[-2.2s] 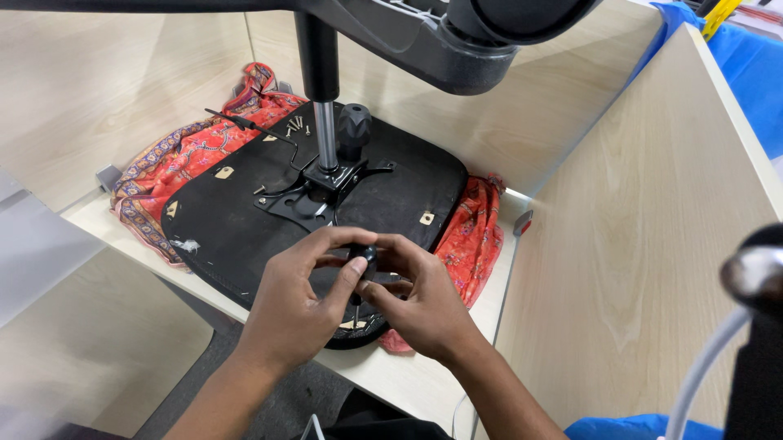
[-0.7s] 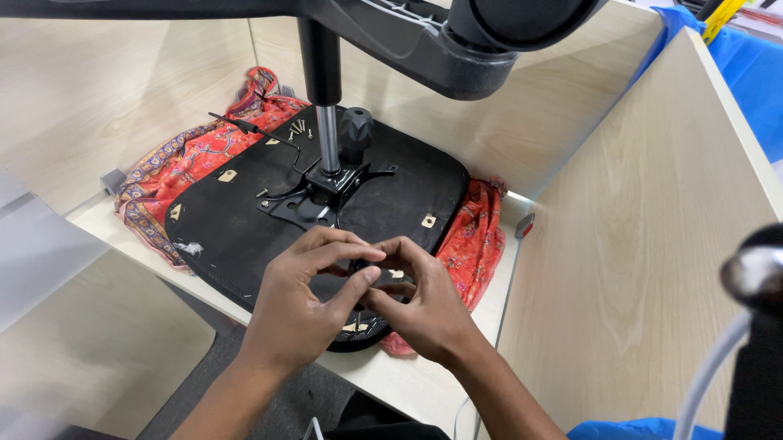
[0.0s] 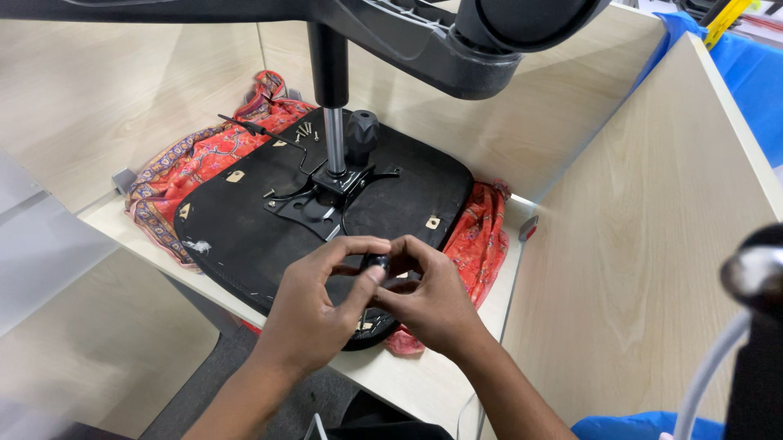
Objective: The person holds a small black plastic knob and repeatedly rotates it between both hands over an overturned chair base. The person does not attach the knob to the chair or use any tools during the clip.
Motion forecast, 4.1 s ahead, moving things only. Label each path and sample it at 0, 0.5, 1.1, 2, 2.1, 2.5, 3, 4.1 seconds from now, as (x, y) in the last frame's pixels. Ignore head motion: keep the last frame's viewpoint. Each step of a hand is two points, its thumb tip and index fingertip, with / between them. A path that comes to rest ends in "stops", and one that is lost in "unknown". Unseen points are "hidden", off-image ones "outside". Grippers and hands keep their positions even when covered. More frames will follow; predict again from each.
black knob-handled screwdriver: (374, 268) (371, 271) (366, 269) (353, 265) (356, 264) (365, 269) stops
left hand: (376, 273)/(382, 249) (379, 275)/(384, 248) (367, 278)/(378, 250) (361, 269)/(353, 240) (364, 268)/(363, 244) (380, 278)/(368, 246) (371, 275)/(361, 237) (365, 253)/(374, 231)
right hand: (366, 284)/(374, 267) (368, 286)/(374, 264) (375, 290)/(371, 260) (357, 283)/(363, 253) (358, 282)/(363, 250) (361, 285)/(368, 266) (360, 286)/(363, 257) (368, 284)/(376, 247)

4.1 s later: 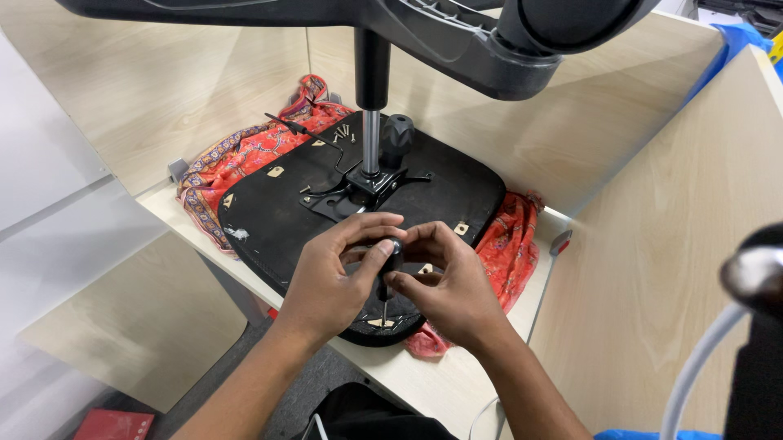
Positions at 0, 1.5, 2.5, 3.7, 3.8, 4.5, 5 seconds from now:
left hand: (388, 246)/(398, 226) (393, 255)/(402, 229) (404, 276)/(407, 250) (396, 269)/(396, 239) (400, 272)/(406, 245) (392, 265)/(400, 240) (377, 259)/(392, 225)

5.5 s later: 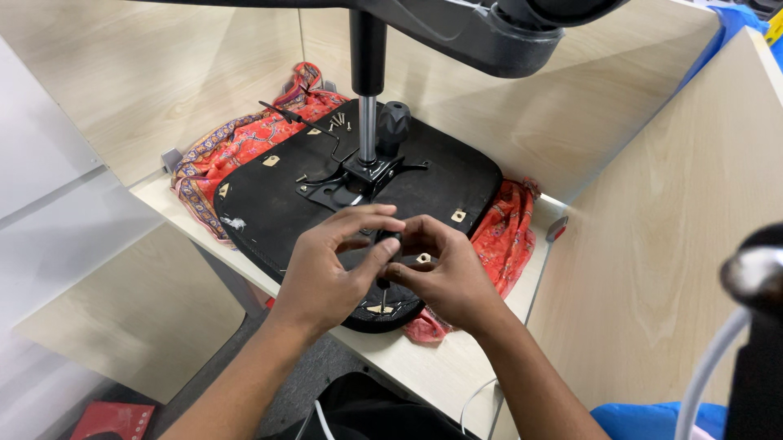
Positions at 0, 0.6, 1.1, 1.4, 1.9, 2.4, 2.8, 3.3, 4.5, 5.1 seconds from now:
black knob-handled screwdriver: (387, 247) (387, 246) (389, 249) (389, 249) (386, 247) (384, 251) (388, 253) (388, 254) (398, 258) (389, 253)
left hand: (391, 243)/(400, 223) (394, 245)/(405, 226) (391, 245)/(400, 207) (390, 250)/(400, 226) (386, 248)/(398, 217) (394, 247)/(403, 233) (397, 255)/(407, 233) (399, 253)/(401, 235) (409, 267)/(406, 240) (392, 245)/(402, 213)
right hand: (382, 267)/(386, 239) (387, 269)/(385, 238) (383, 272)/(392, 245) (386, 272)/(382, 238) (386, 271)/(389, 234) (381, 272)/(387, 247) (386, 269)/(392, 250) (386, 275)/(394, 253) (396, 276)/(397, 255) (382, 273)/(382, 240)

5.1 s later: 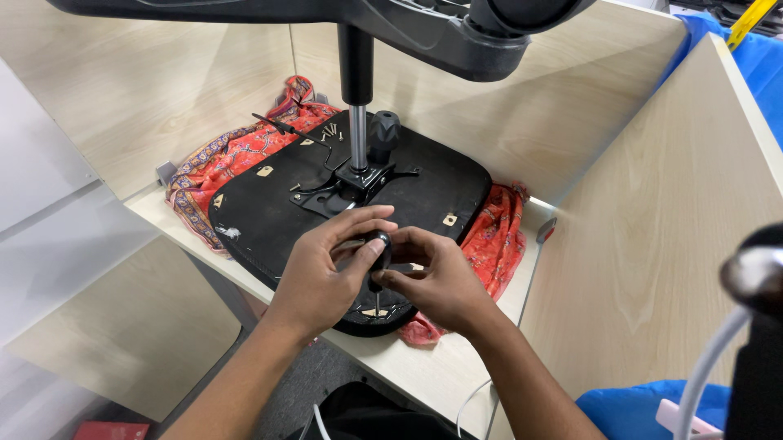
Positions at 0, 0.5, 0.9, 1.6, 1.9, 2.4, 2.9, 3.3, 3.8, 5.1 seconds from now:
left hand: (382, 246)/(391, 215) (391, 251)/(396, 234) (389, 252)/(397, 230) (383, 240)/(391, 220) (390, 252)/(390, 236) (386, 250)/(395, 216) (402, 261)/(382, 234) (396, 252)/(394, 230) (396, 254)/(386, 231) (398, 264)/(396, 245)
right hand: (373, 274)/(373, 243) (377, 268)/(378, 241) (380, 268)/(382, 238) (381, 274)/(379, 242) (377, 274)/(378, 250) (380, 268)/(378, 241) (378, 276)/(383, 257) (377, 272)/(382, 254) (376, 275)/(385, 251) (381, 277)/(384, 260)

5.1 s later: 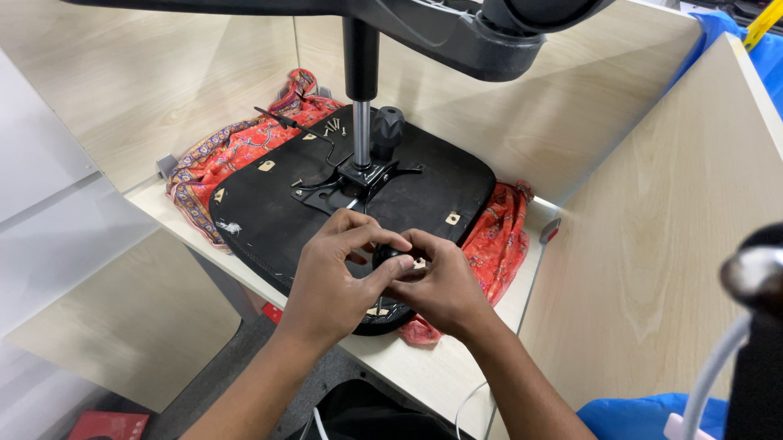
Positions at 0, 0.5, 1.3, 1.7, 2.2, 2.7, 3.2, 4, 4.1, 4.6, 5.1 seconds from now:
left hand: (402, 265)/(401, 245) (406, 263)/(404, 246) (403, 257)/(395, 231) (400, 251)/(387, 225) (406, 266)/(407, 241) (395, 261)/(399, 223) (394, 250)/(401, 211) (399, 257)/(404, 240) (392, 248)/(394, 217) (387, 247)/(395, 223) (394, 247)/(404, 227)
right hand: (385, 277)/(388, 259) (382, 277)/(380, 253) (382, 277)/(389, 259) (380, 274)/(383, 252) (383, 280)/(381, 255) (383, 277)/(384, 241) (383, 277)/(383, 241) (382, 275)/(387, 253) (383, 273)/(383, 246) (382, 264)/(387, 239) (384, 265)/(390, 242)

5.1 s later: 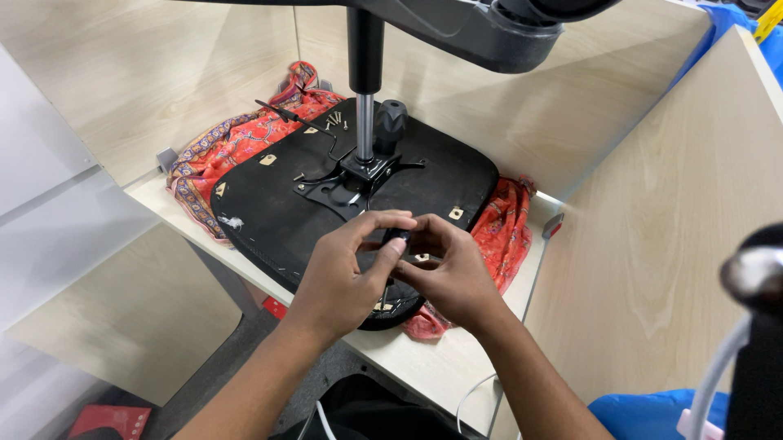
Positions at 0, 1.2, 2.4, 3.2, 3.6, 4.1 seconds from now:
left hand: (401, 241)/(410, 220) (391, 234)/(401, 207) (409, 249)/(405, 227) (410, 251)/(407, 227) (415, 256)/(408, 225) (403, 246)/(402, 228)

